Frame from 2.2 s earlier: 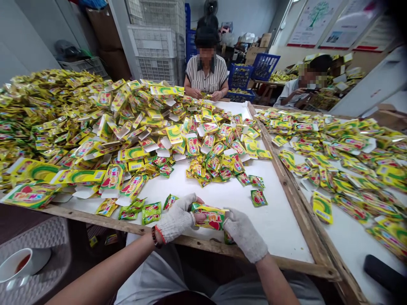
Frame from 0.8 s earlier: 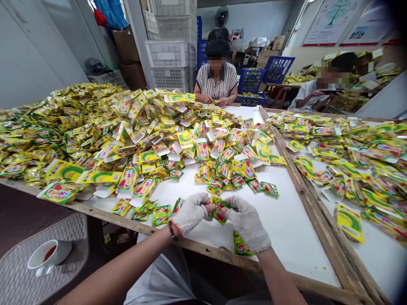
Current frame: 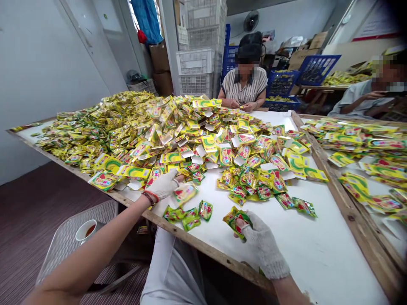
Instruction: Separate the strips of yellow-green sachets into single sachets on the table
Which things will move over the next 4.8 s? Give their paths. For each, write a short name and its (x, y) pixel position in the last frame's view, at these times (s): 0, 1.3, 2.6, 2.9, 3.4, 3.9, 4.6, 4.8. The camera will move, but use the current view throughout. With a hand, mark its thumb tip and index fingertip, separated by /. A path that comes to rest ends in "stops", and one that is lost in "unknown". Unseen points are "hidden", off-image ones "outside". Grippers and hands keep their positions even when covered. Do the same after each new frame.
yellow watermelon-print carton: (185, 193) (216, 191) (236, 221) (238, 227) (370, 188) hidden hidden hidden
left hand: (180, 179)/(178, 177) (217, 189)/(218, 176) (228, 227)/(235, 208) (240, 236)/(239, 219) (232, 187)/(232, 184) (219, 198)/(224, 196) (230, 201)/(223, 204) (234, 208)/(225, 208)
right hand: (238, 217)/(237, 214) (242, 218)/(240, 215) (250, 221)/(243, 216) (240, 229)/(237, 238) (325, 214)/(314, 210) (238, 216)/(234, 216) (236, 208)/(238, 208) (237, 210)/(238, 208)

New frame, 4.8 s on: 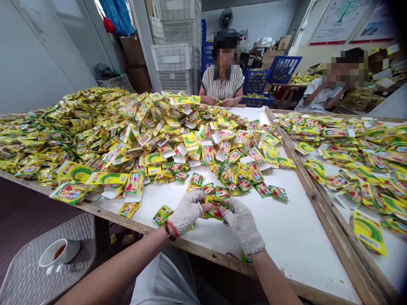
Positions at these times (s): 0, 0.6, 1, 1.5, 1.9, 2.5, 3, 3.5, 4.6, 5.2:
bunch of yellow-green sachets: (215, 208) (221, 207) (220, 211) (229, 220) (240, 221) (238, 219) (232, 213) hidden hidden hidden
yellow watermelon-print carton: hidden (194, 148) (220, 188) (212, 192) (217, 217) (221, 220) (219, 215) (218, 224) hidden hidden
bunch of yellow-green sachets: hidden hidden hidden hidden hidden hidden hidden hidden (225, 197) (236, 207)
left hand: (216, 205)/(208, 205) (191, 148)/(193, 143) (215, 172)/(213, 176) (217, 207)/(212, 189) (214, 227)/(217, 206) (214, 227)/(220, 208) (211, 223)/(219, 203) (218, 220)/(214, 218) (213, 192)/(212, 189) (212, 199)/(211, 195)
right hand: (220, 206)/(221, 203) (221, 203)/(219, 202) (222, 207)/(220, 202) (232, 216)/(229, 210) (238, 214)/(235, 214) (238, 211)/(235, 209) (240, 215)/(237, 205) (230, 220)/(228, 229) (226, 201)/(224, 190) (238, 205)/(234, 203)

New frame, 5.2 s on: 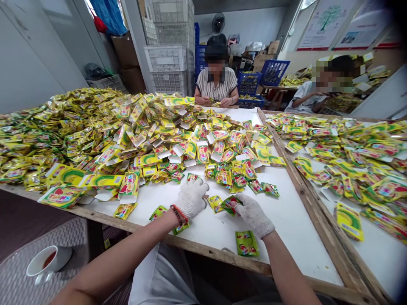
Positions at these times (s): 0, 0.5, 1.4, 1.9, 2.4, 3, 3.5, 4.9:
bunch of yellow-green sachets: (230, 204) (228, 205) (221, 209) (231, 201) (229, 202) (234, 199) (230, 212) hidden
yellow watermelon-print carton: hidden hidden hidden hidden hidden (192, 162) (210, 206) (217, 209)
left hand: (208, 197)/(206, 193) (215, 199)/(217, 196) (210, 176)/(208, 170) (190, 162)/(193, 144) (199, 189)/(193, 169) (207, 185)/(200, 170) (204, 216)/(214, 198) (209, 215)/(218, 196)
right hand: (232, 202)/(229, 200) (231, 203)/(229, 203) (221, 207)/(222, 206) (230, 198)/(231, 193) (230, 198)/(230, 194) (235, 196)/(235, 192) (230, 208)/(224, 203) (230, 212)/(224, 206)

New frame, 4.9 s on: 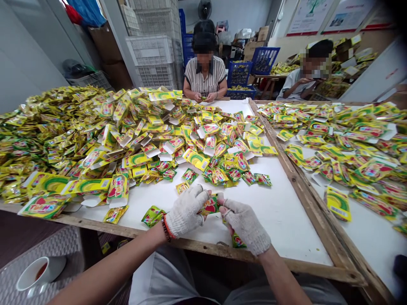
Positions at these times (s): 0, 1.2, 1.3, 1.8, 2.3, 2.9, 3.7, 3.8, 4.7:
yellow watermelon-print carton: (210, 205) (209, 211) (211, 200) (367, 159) hidden hidden hidden hidden hidden
bunch of yellow sachets: hidden hidden hidden (228, 213) (223, 209) (222, 204) (223, 216) (232, 215) (228, 216)
left hand: (202, 212)/(210, 192) (218, 209)/(214, 203) (218, 200)/(214, 194) (191, 188)/(191, 186) (229, 216)/(222, 208) (219, 199)/(219, 208) (227, 209)/(219, 215) (225, 200)/(226, 215) (228, 213)/(221, 210)
right hand: (222, 207)/(217, 201) (219, 206)/(221, 218) (220, 201)/(220, 208) (325, 181)/(313, 173) (226, 210)/(228, 211) (228, 199)/(227, 204) (227, 210)/(225, 209) (237, 208)/(229, 208) (231, 210)/(231, 212)

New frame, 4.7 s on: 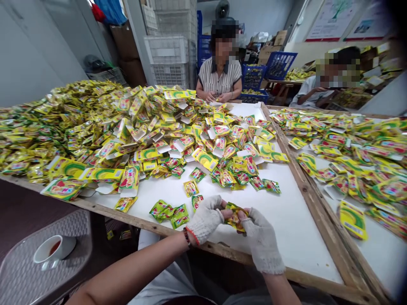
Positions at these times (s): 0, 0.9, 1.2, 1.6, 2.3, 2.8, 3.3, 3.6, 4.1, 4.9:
bunch of yellow sachets: (236, 217) (228, 206) (231, 207) (231, 200) (243, 198) (240, 203) hidden hidden hidden hidden
yellow watermelon-print carton: hidden hidden (201, 199) (202, 190) (215, 196) (224, 206) (227, 205) (228, 209) (369, 165) hidden
left hand: (236, 214)/(228, 211) (163, 154)/(165, 148) (203, 203)/(204, 190) (197, 199)/(209, 182) (213, 202)/(215, 189) (219, 213)/(223, 197) (220, 215)/(225, 200) (234, 217)/(227, 206) (205, 173)/(205, 171) (210, 180)/(205, 184)
right hand: (239, 211)/(238, 214) (226, 205)/(227, 207) (231, 203)/(230, 202) (229, 195)/(229, 201) (242, 193)/(241, 196) (239, 202)/(236, 200) (238, 210)/(229, 207) (234, 214)/(235, 230) (308, 191)/(295, 185) (230, 186)/(231, 188)

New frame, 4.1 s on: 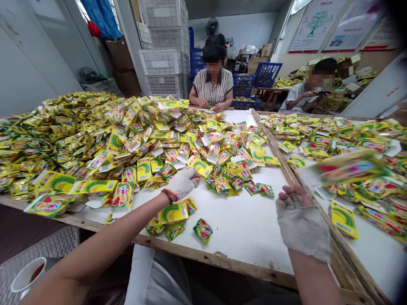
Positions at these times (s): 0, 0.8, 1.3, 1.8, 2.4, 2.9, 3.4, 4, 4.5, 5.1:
yellow watermelon-print carton: (170, 213) (170, 213) (170, 213) (183, 201) (193, 210) (197, 221) (200, 224) (204, 224) (206, 224) (210, 222)
bunch of yellow-green sachets: hidden (221, 194) (212, 198) (218, 205) (215, 214) (220, 223) (217, 222) (217, 219) (218, 222) hidden
left hand: (199, 181)/(199, 179) (203, 188)/(199, 192) (209, 194)/(209, 191) (185, 206)/(185, 175) (190, 219)/(197, 191) (192, 228)/(200, 208) (197, 230)/(204, 210) (199, 225)/(206, 206) (201, 219)/(208, 208) (215, 232)/(214, 202)
right hand: (296, 194)/(285, 189) (224, 193)/(225, 194) (213, 195)/(212, 188) (219, 202)/(215, 197) (216, 211)/(211, 206) (220, 218)/(218, 217) (217, 218)/(215, 218) (216, 217)/(214, 214) (216, 219)/(212, 223) (211, 226)/(202, 225)

